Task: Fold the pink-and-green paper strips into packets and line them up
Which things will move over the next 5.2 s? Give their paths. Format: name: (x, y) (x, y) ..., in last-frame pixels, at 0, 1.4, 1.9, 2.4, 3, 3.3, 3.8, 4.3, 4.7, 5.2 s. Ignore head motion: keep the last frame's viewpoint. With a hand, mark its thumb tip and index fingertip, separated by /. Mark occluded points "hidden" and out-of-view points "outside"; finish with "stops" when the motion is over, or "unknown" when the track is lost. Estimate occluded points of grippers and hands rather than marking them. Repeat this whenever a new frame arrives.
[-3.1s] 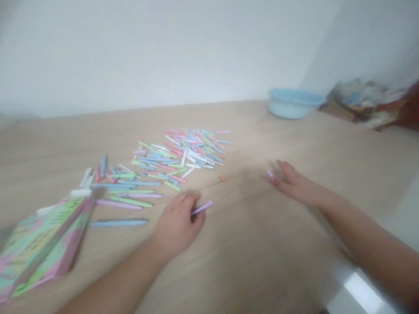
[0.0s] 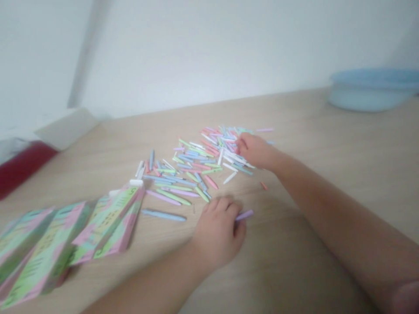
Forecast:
short purple pen tip section: hidden hidden hidden hidden (288, 180) (251, 174) (249, 166) (270, 216) (292, 201) (297, 201)
thin white pen refill: hidden hidden hidden hidden (283, 185) (247, 177) (242, 168) (261, 209) (257, 209) (256, 208)
white pen barrel piece: (230, 177) (230, 177) (230, 177) (230, 177) (230, 177) (241, 191) (216, 187) stops
left hand: (241, 221)/(243, 214) (252, 224)/(246, 193) (243, 218)/(241, 199) (246, 226)/(248, 205) (252, 236)/(259, 217) (257, 241)/(263, 227) (239, 229)/(259, 220) (250, 225)/(251, 214) (246, 220)/(249, 221) (244, 217)/(247, 216)
right hand: (238, 143)/(238, 149) (254, 169)/(251, 167) unknown

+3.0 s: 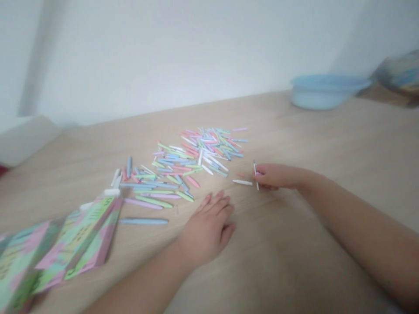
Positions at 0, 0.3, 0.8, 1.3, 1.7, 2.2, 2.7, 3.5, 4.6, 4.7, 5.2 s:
short purple pen tip section: (258, 173) (228, 171) (225, 164) (241, 205) (257, 190) (262, 189) (262, 190) (272, 199) (412, 302) hidden hidden
thin white pen refill: (256, 177) (226, 174) (220, 166) (236, 201) (233, 202) (232, 200) (232, 201) (235, 207) (228, 200) (228, 201) (233, 202)
white pen barrel piece: (242, 182) (219, 187) (197, 187) stops
left hand: (231, 226)/(236, 209) (235, 230)/(240, 217) (219, 222)/(236, 212) (228, 217)/(228, 207) (224, 213)/(227, 213) (222, 211)/(225, 210) (221, 211)/(225, 210) (224, 213)/(227, 214) (222, 213)/(221, 209) (222, 213)/(220, 209) (225, 213)/(226, 210)
right hand: (253, 183)/(258, 184) (225, 180)/(227, 181) (218, 166)/(218, 168) (233, 206)/(233, 208) (245, 192)/(243, 192) (249, 189)/(246, 187) (249, 190)/(245, 189) (256, 201)/(250, 201) (386, 273)/(363, 249) (359, 269)/(339, 243) (279, 197)/(267, 186)

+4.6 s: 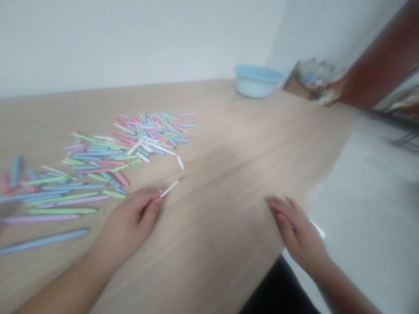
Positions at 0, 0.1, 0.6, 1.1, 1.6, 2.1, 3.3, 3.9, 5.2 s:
short purple pen tip section: (293, 226) hidden hidden hidden (170, 135) (172, 133) (190, 186) (199, 178) (195, 186)
thin white pen refill: (170, 188) (171, 188) (175, 188) (176, 186) (176, 184) (175, 184) (172, 187) (176, 191) (177, 194)
left hand: (161, 202)/(164, 198) (162, 201)/(163, 198) (164, 201)/(169, 198) (163, 199)/(167, 202) (162, 198)/(168, 201) (162, 197)/(167, 202) (161, 199)/(166, 201) (163, 202)/(168, 201) (165, 203)/(169, 206)
right hand: (283, 213)/(273, 201) (271, 215)/(261, 201) (220, 175)/(212, 168) (144, 154)/(139, 150) (155, 129)/(158, 139) (160, 125)/(163, 136) (181, 212)/(176, 191) (194, 202)/(179, 157) (192, 199)/(176, 175)

